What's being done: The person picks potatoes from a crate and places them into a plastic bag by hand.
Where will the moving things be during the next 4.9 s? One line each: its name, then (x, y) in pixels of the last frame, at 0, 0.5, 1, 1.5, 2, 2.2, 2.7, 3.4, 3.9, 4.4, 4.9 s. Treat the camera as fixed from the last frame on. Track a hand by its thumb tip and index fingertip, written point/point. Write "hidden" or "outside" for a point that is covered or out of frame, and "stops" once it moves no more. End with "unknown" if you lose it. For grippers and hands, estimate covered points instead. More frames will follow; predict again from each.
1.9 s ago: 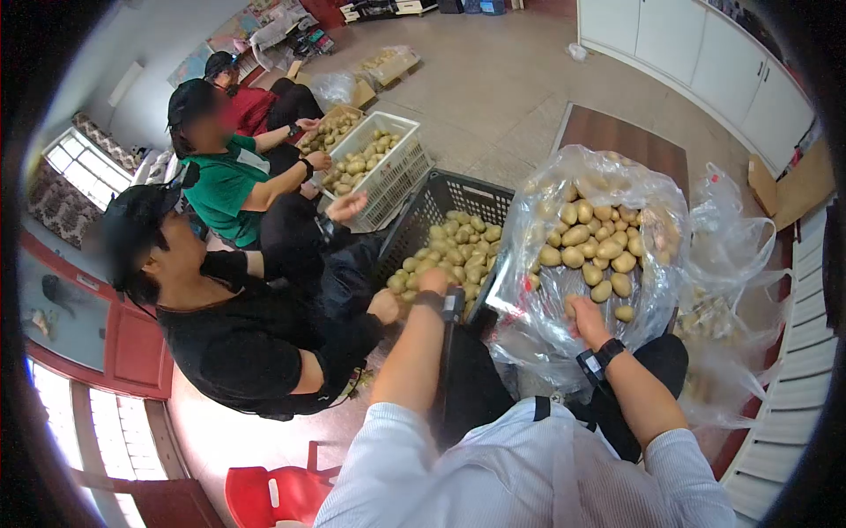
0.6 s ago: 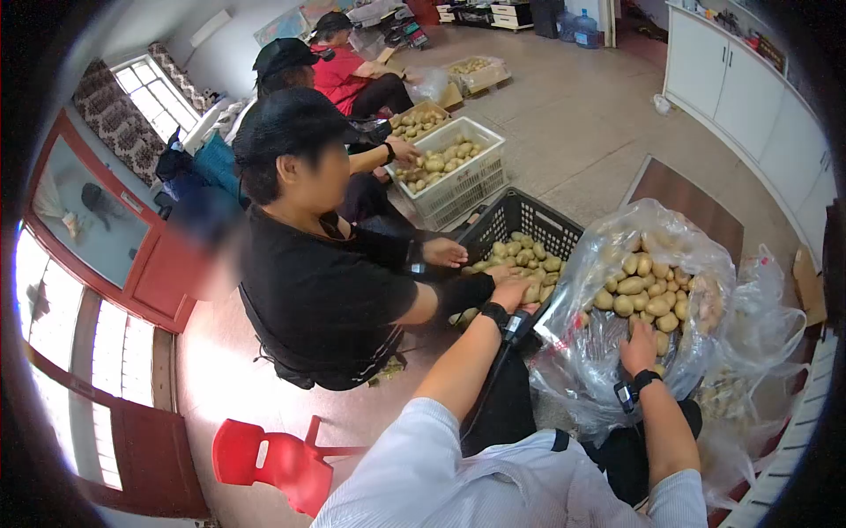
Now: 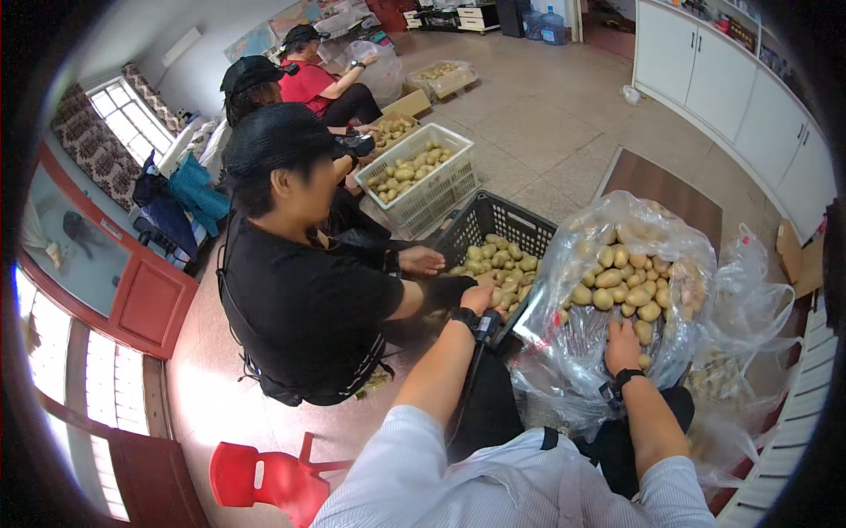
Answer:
oblong yellow potato: hidden (607, 340) (603, 339) (582, 341) (544, 324) (540, 320) (520, 299) (490, 298) hidden hidden hidden
oval yellow potato: hidden hidden hidden (625, 355) (625, 355) (625, 355) (625, 355) (629, 354) (616, 344) (602, 334) (587, 323)
left hand: (495, 300)/(491, 291) (480, 299)/(477, 299) (471, 299)/(470, 301) (514, 293)/(511, 290) (541, 299)/(541, 307) (547, 305)/(548, 314) (523, 300)/(522, 295) (486, 285)/(485, 289) (483, 307)/(473, 301) (483, 297)/(478, 299) (520, 287)/(519, 291)
right hand: (616, 339)/(615, 321) (613, 350)/(609, 338) (604, 350)/(604, 331) (589, 344)/(586, 335) (557, 318)/(549, 322) (549, 318)/(545, 318) (576, 346)/(578, 335) (633, 357)/(647, 342) (619, 364)/(618, 347) (610, 367)/(606, 352) (578, 325)/(586, 314)

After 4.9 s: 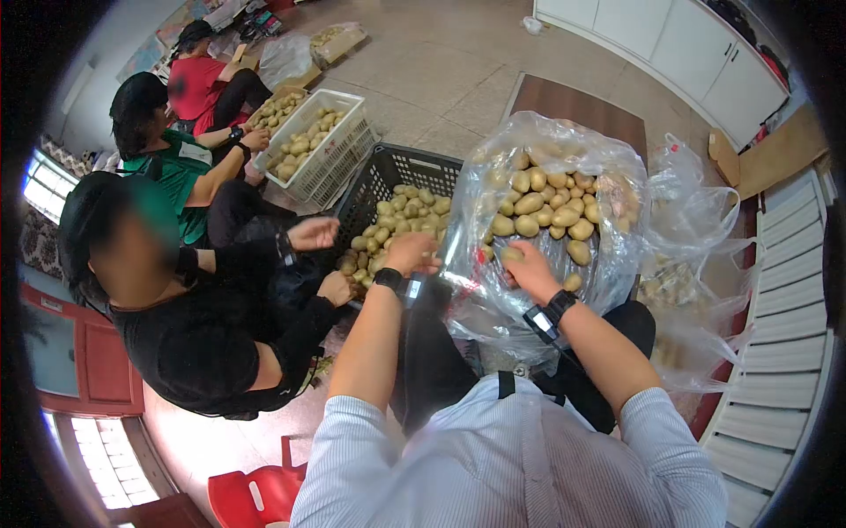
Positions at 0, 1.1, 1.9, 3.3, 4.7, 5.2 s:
oval yellow potato: (512, 255) (486, 247) (488, 238) (467, 272) hidden hidden
left hand: (430, 232)/(432, 236) (405, 261)/(406, 253) (458, 252)/(457, 253) (472, 249)/(476, 265) (403, 235)/(411, 239) (415, 248)/(412, 248)
right hand: (504, 259)/(510, 244) (494, 255)/(489, 239) (487, 263)/(488, 257) (470, 270)/(471, 263) (534, 272)/(527, 260) (532, 290)/(528, 266)

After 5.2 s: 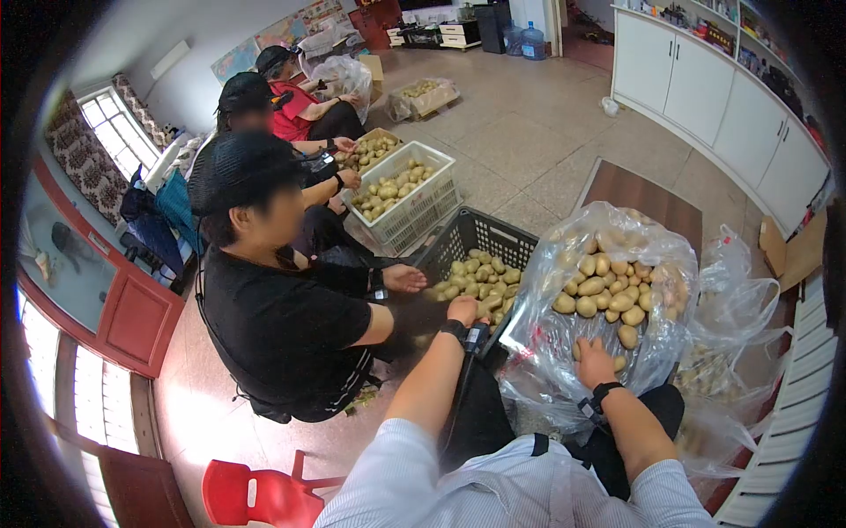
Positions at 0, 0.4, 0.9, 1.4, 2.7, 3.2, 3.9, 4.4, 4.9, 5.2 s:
plump yellow potato: (578, 350) (579, 353) (581, 354) (583, 352) (579, 355) (545, 334) (521, 319) (492, 309) hidden hidden
left hand: (485, 310)/(481, 309) (470, 311)/(470, 309) (477, 321)/(468, 313) (466, 317)/(462, 315) (477, 304)/(473, 302) (526, 303)/(523, 309) (519, 304)/(517, 308) (483, 297)/(485, 300) (462, 312)/(457, 309) (458, 315)/(451, 318)
right hand: (581, 364)/(582, 343) (582, 367)/(582, 345) (581, 367)/(583, 346) (582, 359)/(587, 344) (582, 353)/(576, 353) (557, 327)/(549, 331) (579, 353)/(584, 343) (613, 366)/(616, 354) (605, 367)/(608, 352) (602, 366)/(609, 351)

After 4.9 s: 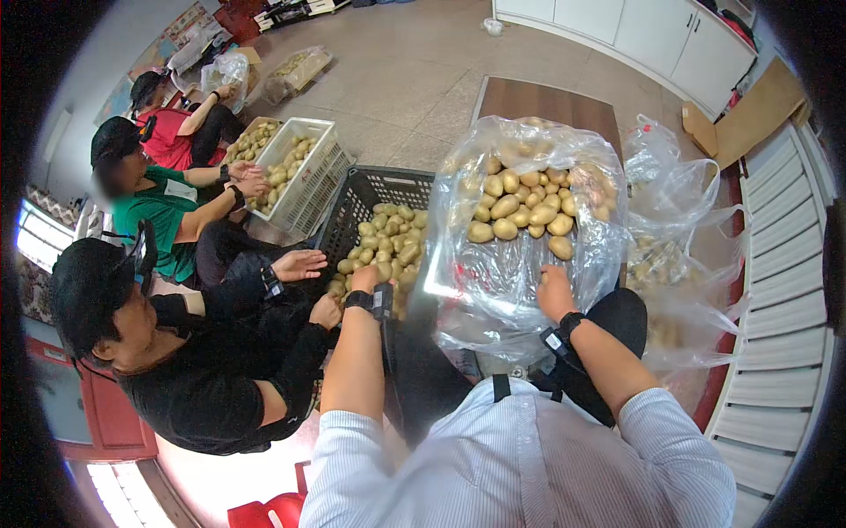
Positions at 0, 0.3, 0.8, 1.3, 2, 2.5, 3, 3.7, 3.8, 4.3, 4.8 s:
small round potato: (547, 279) (544, 279) (503, 277) (444, 272) hidden hidden hidden hidden hidden hidden hidden
large oval potato: (560, 247) (560, 247) (560, 247) (560, 247) (561, 236) hidden hidden (541, 279) (541, 273) (491, 277) (486, 281)
left hand: (377, 274)/(373, 273) (375, 278)/(370, 284) (409, 251)/(414, 253) (442, 258)/(448, 263) (405, 247)/(410, 249) (391, 258)/(394, 260) (392, 275)/(380, 275) (386, 275)/(378, 278) (387, 278)/(377, 283) (395, 254)/(398, 257) (398, 252)/(402, 255)
right hand: (545, 287)/(543, 270) (541, 286)/(544, 269) (502, 276)/(497, 273) (451, 266)/(442, 270) (555, 247)/(557, 234) (556, 266)/(556, 247) (543, 289)/(541, 269) (535, 294)/(534, 274) (533, 289)/(534, 268) (485, 290)/(483, 275) (484, 282)/(481, 283)

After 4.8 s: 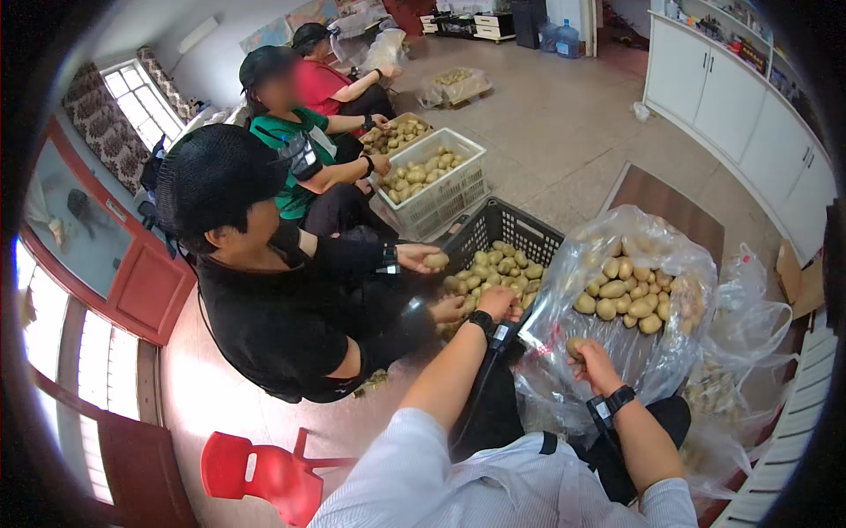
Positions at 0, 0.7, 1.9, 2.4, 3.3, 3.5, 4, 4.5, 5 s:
large oval potato: (575, 347) (547, 325) hidden hidden hidden hidden hidden hidden hidden
left hand: (516, 291)/(517, 295) (544, 297)/(543, 308) (489, 298)/(482, 302) (504, 312)/(505, 300) (586, 351)/(571, 360) (596, 351)/(590, 361) (614, 360)/(600, 359) (592, 372)/(575, 374) (583, 375)/(573, 384)
right hand: (579, 346)/(574, 347) (558, 320)/(550, 330) (588, 360)/(585, 360) (608, 386)/(624, 372) (621, 381)/(619, 382) (610, 375)/(609, 371) (615, 373)/(611, 372) (607, 389)/(602, 382) (591, 406)/(586, 404)

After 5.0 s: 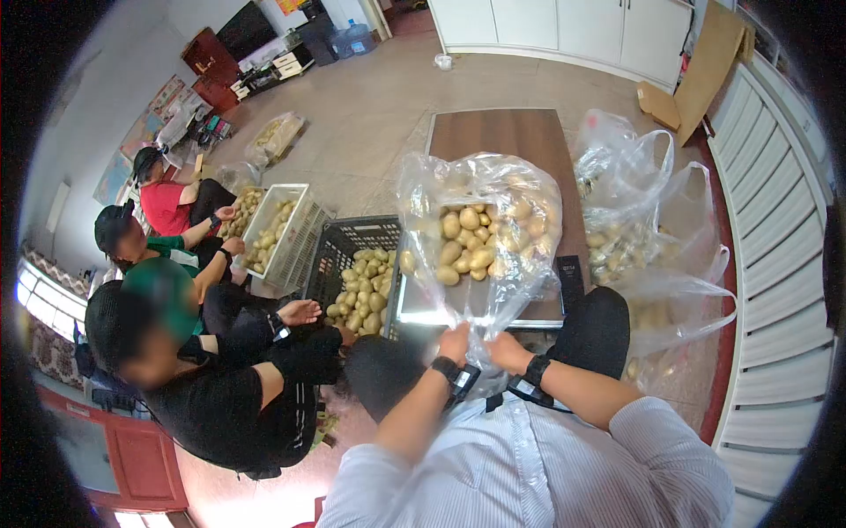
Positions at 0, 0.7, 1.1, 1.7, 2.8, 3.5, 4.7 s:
clear plastic bag of potatoes: (478, 243) (486, 227) (488, 226) (492, 233) (492, 237) (492, 250) (487, 242)
left hand: (464, 320)/(467, 332) (498, 308)/(492, 297) (417, 250)/(410, 249) (415, 209)/(401, 212) (436, 227)/(427, 226) (427, 246)/(417, 240) (444, 296)/(434, 294)
right hand: (476, 343)/(476, 344) (490, 283)/(489, 288) (494, 287)/(495, 294) (476, 296)/(478, 296) (494, 306)/(492, 306) (488, 352)/(498, 352) (484, 326)/(497, 323)

